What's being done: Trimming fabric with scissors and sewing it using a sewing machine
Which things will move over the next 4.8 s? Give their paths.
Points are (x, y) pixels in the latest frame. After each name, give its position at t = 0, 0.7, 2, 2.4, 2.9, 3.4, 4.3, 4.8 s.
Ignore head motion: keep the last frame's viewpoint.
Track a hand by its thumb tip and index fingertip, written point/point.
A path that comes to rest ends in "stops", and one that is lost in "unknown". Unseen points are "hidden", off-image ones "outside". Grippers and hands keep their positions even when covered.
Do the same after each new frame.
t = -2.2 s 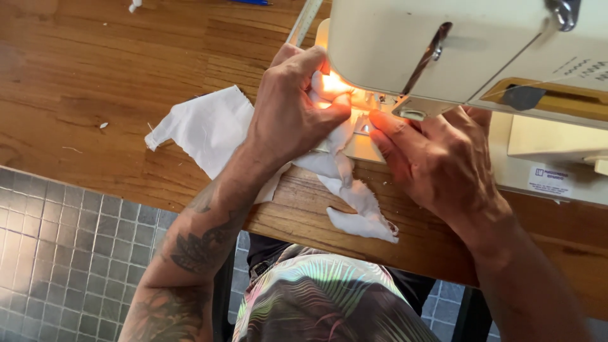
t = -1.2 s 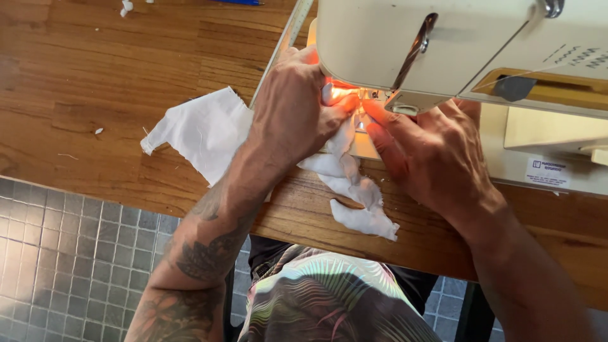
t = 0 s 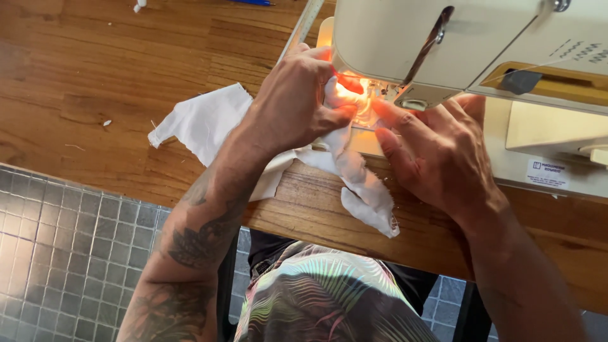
left hand: (349, 108)/(323, 109) (349, 105)/(347, 94) (350, 102)/(319, 104) (341, 105)/(317, 102) (344, 97)/(325, 98) (348, 97)/(318, 95) (360, 98)/(327, 103) (356, 101)/(330, 109)
right hand: (381, 131)/(379, 108) (377, 121)/(383, 108) (451, 89)/(446, 61) (364, 138)/(373, 111) (367, 135)/(376, 107) (370, 133)/(378, 111) (363, 146)/(396, 97) (368, 146)/(403, 110)

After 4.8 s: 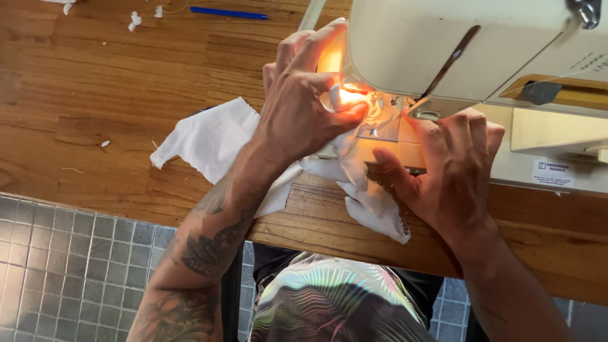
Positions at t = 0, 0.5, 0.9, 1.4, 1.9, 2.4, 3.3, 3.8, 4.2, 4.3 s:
twisted white fabric piece: (354, 166) (351, 166) (354, 166) (361, 163) (365, 157) (368, 155) (355, 155) (358, 157) (355, 165) (334, 156)
left hand: (361, 111)/(336, 119) (360, 100)/(346, 104) (354, 95)/(338, 99) (352, 89)/(343, 91) (349, 85)/(338, 79) (349, 88)/(337, 86) (320, 109)/(312, 95) (322, 114)/(313, 95) (320, 128)/(316, 106) (298, 131)/(297, 116)
right hand: (376, 155)/(409, 117) (379, 151)/(410, 122) (429, 146)/(412, 124) (432, 151)/(408, 122) (474, 120)/(464, 121) (437, 109)/(445, 119) unknown

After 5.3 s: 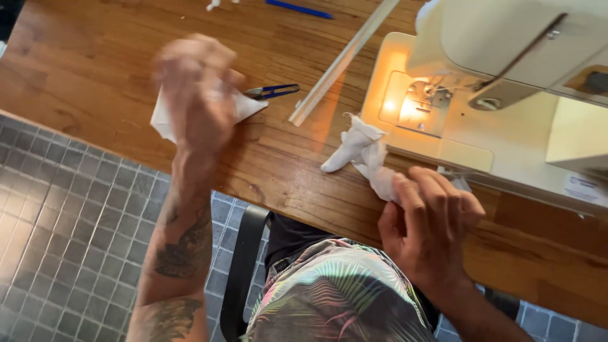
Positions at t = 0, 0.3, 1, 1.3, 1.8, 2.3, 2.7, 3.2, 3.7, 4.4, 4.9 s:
twisted white fabric piece: (369, 157) (381, 171) (381, 171) (374, 162) (339, 147) (349, 152) (349, 150) (377, 183) (417, 228) (423, 242) (410, 243)
blue-handled thread snips: (273, 91) (284, 78) (446, 194) (440, 176) (391, 149) (382, 144) (382, 138) (481, 209) (519, 236) (498, 231) (489, 229)
left hand: (231, 75)/(220, 53) (278, 88)/(270, 80) (367, 154)/(349, 97) (367, 133)/(364, 129) (338, 136)/(353, 114) (347, 134)/(393, 126) (349, 135)/(395, 122) (350, 185)/(370, 97) (427, 274)/(440, 167) (420, 257)/(423, 240) (404, 230)/(393, 227)
right hand: (394, 201)/(397, 179) (403, 213)/(397, 200) (443, 203)/(455, 163) (438, 195)/(452, 158) (392, 157)/(397, 137) (383, 156)/(390, 139) (382, 153)/(386, 134) (474, 213)/(492, 201) (428, 227)/(425, 220) (452, 227)/(445, 228) (493, 245)/(496, 238)

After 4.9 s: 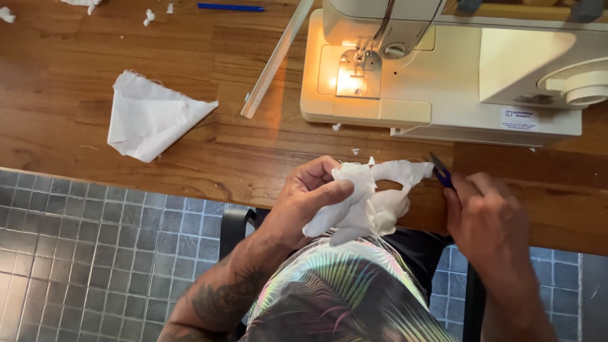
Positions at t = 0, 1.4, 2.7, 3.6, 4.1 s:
twisted white fabric piece: (363, 198) (379, 202) (390, 202) stops
blue-handled thread snips: (442, 173) (408, 201) (419, 203) stops
left hand: (350, 185)/(342, 185) (370, 194)/(369, 193) (385, 204)/(380, 202) (389, 210)/(382, 208) (393, 212)/(386, 212)
right hand: (452, 190)/(455, 183) (402, 210)/(384, 214) (407, 208)/(400, 222) (406, 209)/(395, 214) (404, 209)/(401, 220)

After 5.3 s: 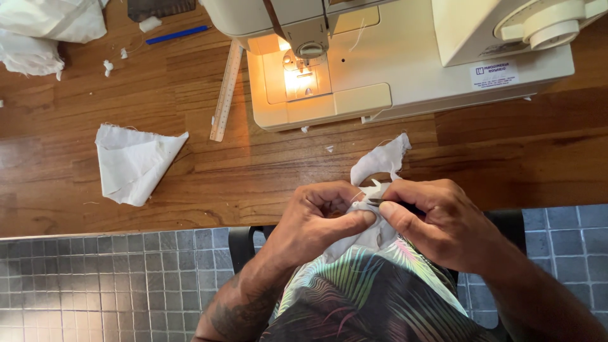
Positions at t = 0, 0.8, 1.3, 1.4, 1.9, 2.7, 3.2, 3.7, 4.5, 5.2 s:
twisted white fabric piece: (371, 204) (367, 207) (397, 237) (394, 240) (358, 212) (357, 220) (356, 216) (354, 213) (346, 222) (350, 224)
blue-handled thread snips: (391, 204) (415, 194) (409, 196) (405, 198) (428, 220) (420, 244) (412, 231) (409, 211) (400, 191) (398, 200)
left hand: (372, 216)/(366, 217) (348, 186)/(369, 194) (383, 242)/(373, 220) (382, 241)/(370, 229) (346, 214)/(339, 219) (350, 257)/(343, 238) (345, 211)/(344, 212) (347, 210)/(344, 208) (342, 209)/(341, 207) (346, 210)/(343, 203)
right hand: (386, 209)/(394, 223) (386, 203)/(391, 202) (386, 217)/(385, 207) (382, 216)/(381, 206) (388, 213)/(398, 208) (368, 241)/(386, 216) (368, 232)/(371, 208) (365, 207)/(368, 209) (359, 204)/(363, 209) (359, 217)/(363, 215)

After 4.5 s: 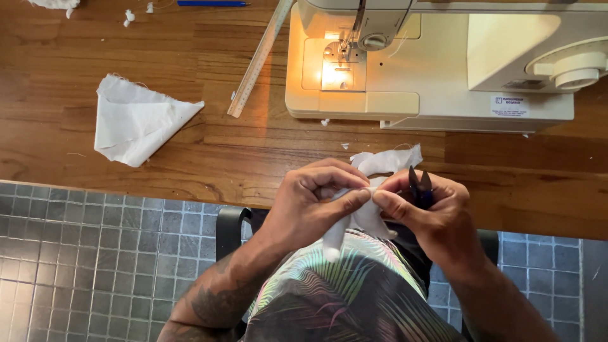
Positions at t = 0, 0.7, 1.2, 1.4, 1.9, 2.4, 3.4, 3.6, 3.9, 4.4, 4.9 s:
twisted white fabric piece: (366, 209) (367, 213) (367, 212) (366, 215) (364, 213) (358, 218) (333, 200) (312, 194) (257, 176) (273, 129) (264, 123)
blue-handled thread snips: (421, 189) (416, 197) (416, 210) (416, 196) (417, 194) (405, 177) (382, 183) (351, 164) (313, 150) (351, 99) (331, 125)
left hand: (369, 195)/(366, 194) (368, 198)/(366, 192) (371, 199)/(368, 193) (371, 200)/(368, 193) (369, 195)/(368, 190) (368, 201)/(367, 195) (340, 209)/(340, 191) (309, 182)/(313, 177) (271, 155)/(260, 168) (316, 79)/(311, 85) (309, 84)/(310, 87)
right hand: (379, 196)/(381, 201) (376, 208)/(380, 207) (377, 204)/(379, 206) (376, 206)/(377, 200) (372, 197)/(375, 193) (377, 196)/(371, 200) (345, 189)/(348, 191) (317, 177)/(320, 177) (284, 155)/(286, 158) (334, 95)/(336, 94) (331, 74)/(315, 72)

